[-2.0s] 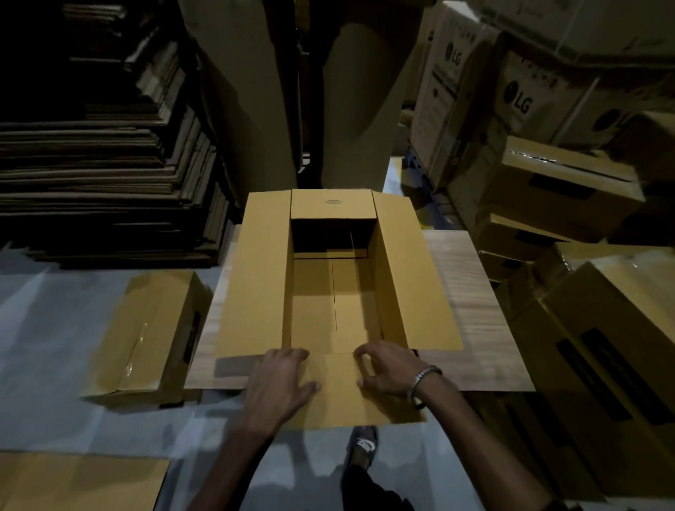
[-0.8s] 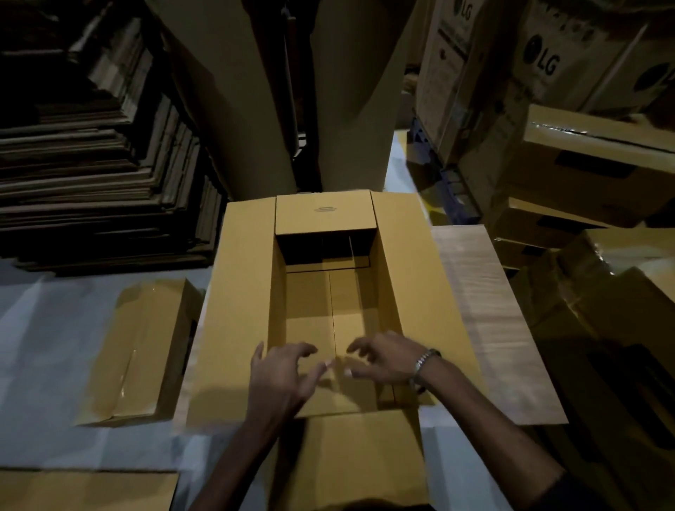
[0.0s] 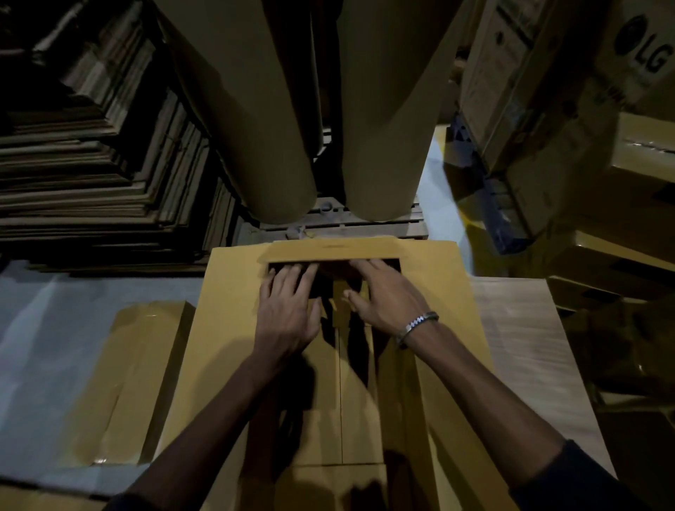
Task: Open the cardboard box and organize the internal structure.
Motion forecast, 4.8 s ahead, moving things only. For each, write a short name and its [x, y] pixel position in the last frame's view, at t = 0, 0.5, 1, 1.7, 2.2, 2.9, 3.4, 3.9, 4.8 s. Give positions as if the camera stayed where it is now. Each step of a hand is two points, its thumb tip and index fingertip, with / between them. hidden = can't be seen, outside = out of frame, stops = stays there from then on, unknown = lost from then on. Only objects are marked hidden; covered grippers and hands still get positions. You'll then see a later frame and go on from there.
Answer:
brown Crompton cardboard box: [337, 395] [338, 372] [339, 370] [342, 394] [328, 391] [359, 369] [407, 362] [450, 370] [384, 363]
left hand: [316, 298]/[309, 261] [306, 256]/[305, 231] [301, 256]/[292, 233] [264, 479]/[219, 429] outside/[217, 454] [287, 509]/[304, 489] [468, 510]/[389, 456] [539, 499]/[439, 441] [528, 504]/[436, 413]
right hand: [347, 286]/[351, 253] [347, 250]/[344, 231] [348, 255]/[349, 230] [429, 500]/[454, 441] outside/[411, 461] [456, 485]/[464, 454] [521, 494]/[515, 481] [575, 484]/[580, 415] [531, 437]/[506, 429]

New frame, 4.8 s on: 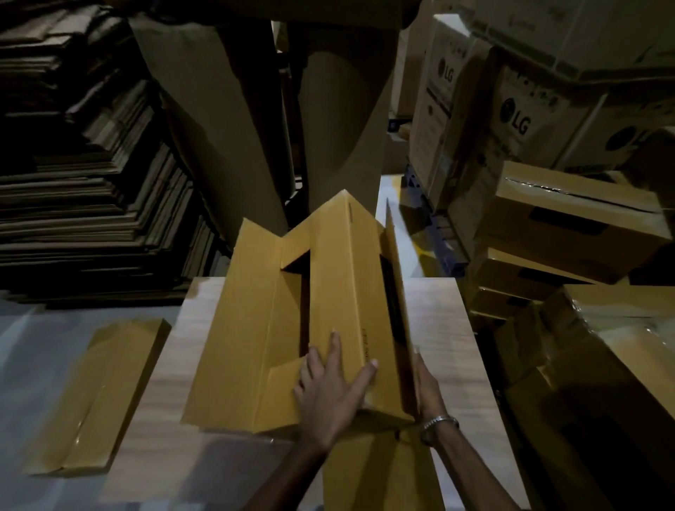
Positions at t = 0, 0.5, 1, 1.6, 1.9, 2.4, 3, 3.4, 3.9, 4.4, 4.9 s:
brown Crompton cardboard box: [322, 332] [355, 334] [363, 337] [344, 337] [344, 335] [333, 337] [341, 323] [345, 332] [338, 330] [353, 334] [367, 333]
left hand: [379, 363]/[335, 328] [415, 398]/[382, 359] [336, 414]/[340, 363] [288, 375]/[270, 363] [286, 377]/[281, 373] [286, 372]/[271, 358] [285, 370]/[277, 355] [285, 372]/[279, 356] [352, 385]/[360, 380] [426, 405]/[423, 383] [454, 377]/[417, 369]
right hand: [404, 350]/[398, 359] [431, 357]/[435, 363] [375, 370]/[407, 339] [374, 372]/[406, 340] [374, 371]/[403, 343] [308, 338]/[284, 304] [315, 283]/[302, 267] [319, 267]/[305, 251] [346, 342]/[371, 298] [450, 343]/[479, 322] [469, 381]/[473, 339]

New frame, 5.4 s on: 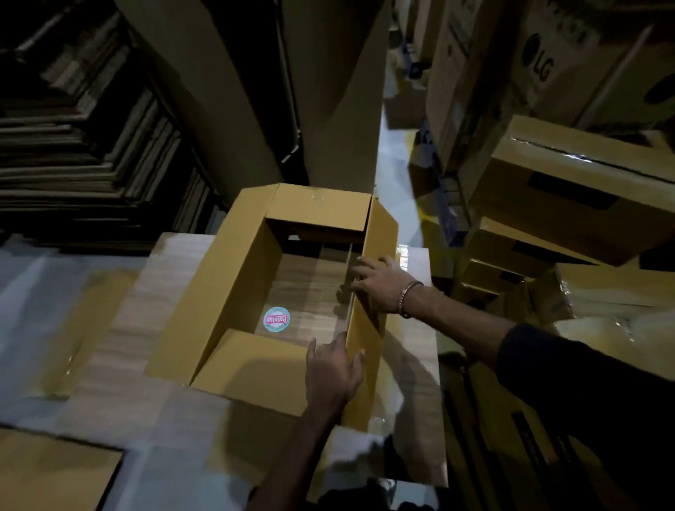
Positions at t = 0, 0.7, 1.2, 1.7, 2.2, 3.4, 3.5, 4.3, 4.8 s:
brown Crompton cardboard box: [295, 306] [295, 300] [295, 299] [267, 331] [254, 355] [254, 359] [259, 355] [299, 288] [313, 267]
left hand: [360, 351]/[348, 337] [358, 345]/[348, 338] [296, 321]/[302, 332] [191, 381]/[189, 399] [213, 428]/[216, 398] [235, 444]/[229, 408] [249, 404]/[242, 384] [302, 229]/[305, 205] [304, 210]/[306, 189]
right hand: [370, 299]/[352, 285] [371, 245]/[362, 235] [314, 308]/[317, 322] [282, 399]/[277, 389] [235, 439]/[265, 411] [246, 454]/[271, 418] [256, 410]/[278, 386] [330, 222]/[334, 193] [346, 211]/[341, 190]

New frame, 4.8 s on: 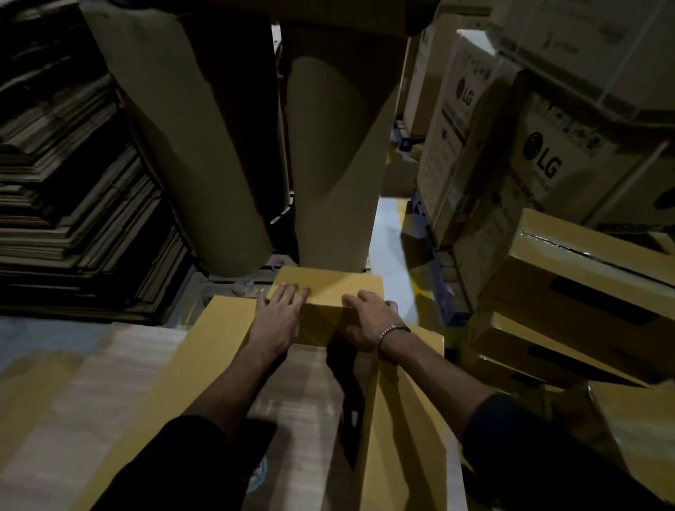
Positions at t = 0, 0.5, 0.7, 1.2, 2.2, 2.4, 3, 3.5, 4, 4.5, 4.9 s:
brown Crompton cardboard box: [306, 406] [299, 421] [290, 443] [260, 508] outside outside outside outside outside outside outside
left hand: [297, 319]/[301, 291] [301, 324]/[300, 296] [263, 357]/[253, 314] outside/[152, 473] outside outside outside outside outside outside outside/[28, 501]
right hand: [351, 326]/[345, 297] [356, 318]/[352, 305] [359, 319]/[356, 307] [330, 476]/[373, 413] outside/[307, 482] [230, 489]/[269, 448] outside/[231, 500] outside outside outside [202, 510]/[272, 466]

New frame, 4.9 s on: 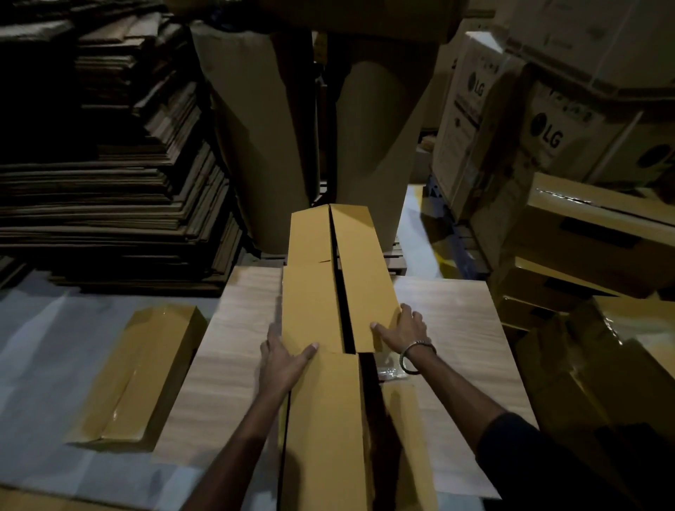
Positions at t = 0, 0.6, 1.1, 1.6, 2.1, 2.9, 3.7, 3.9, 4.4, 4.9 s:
brown Crompton cardboard box: [343, 353] [340, 330] [345, 313] [341, 317] [353, 317] [342, 326] [334, 357] [345, 358] [347, 359] [336, 355]
left hand: [318, 343]/[271, 324] [303, 262]/[283, 267] [317, 240]/[311, 231] [343, 275]/[340, 261] [340, 280]/[337, 274] [382, 374]/[357, 320] [421, 374]/[402, 341] [434, 394]/[417, 372] [300, 399]/[281, 398] [263, 359]/[259, 373]
right hand: [372, 326]/[401, 312] [366, 293]/[371, 290] [369, 273]/[368, 263] [359, 252]/[364, 248] [361, 241]/[368, 243] [337, 259]/[334, 247] [395, 315]/[397, 304] [410, 331]/[412, 330] [404, 362]/[417, 354] [404, 351]/[417, 351]

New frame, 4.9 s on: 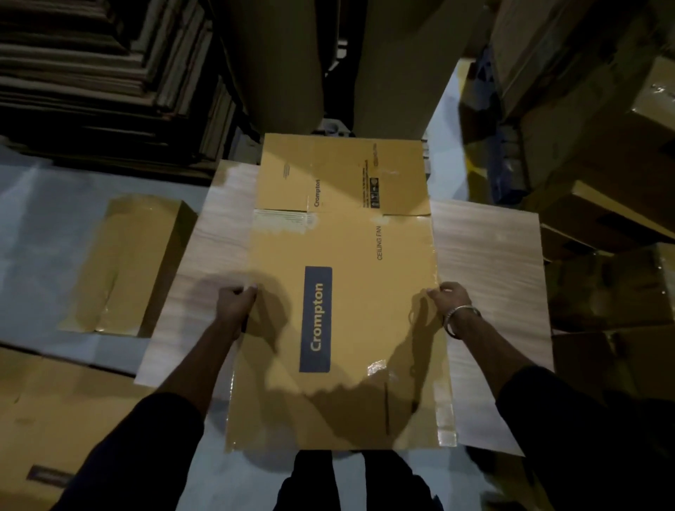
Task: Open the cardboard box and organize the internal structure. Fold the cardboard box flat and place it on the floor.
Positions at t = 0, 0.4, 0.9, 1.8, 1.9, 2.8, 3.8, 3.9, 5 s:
brown Crompton cardboard box: [343, 290] [336, 300] [319, 344] outside outside outside [43, 448] [23, 448] [23, 448]
left hand: [256, 286]/[252, 300] [246, 298]/[250, 298] [196, 349]/[206, 347] outside outside outside [36, 505]/outside [28, 502]/[0, 509] [43, 322]/[42, 324]
right hand: [423, 291]/[437, 291] [419, 293]/[428, 298] [413, 315]/[411, 320] [217, 464]/[217, 457] [174, 478]/[175, 469] outside [53, 407]/[53, 394] [45, 415]/[46, 400] [114, 305]/[148, 298]

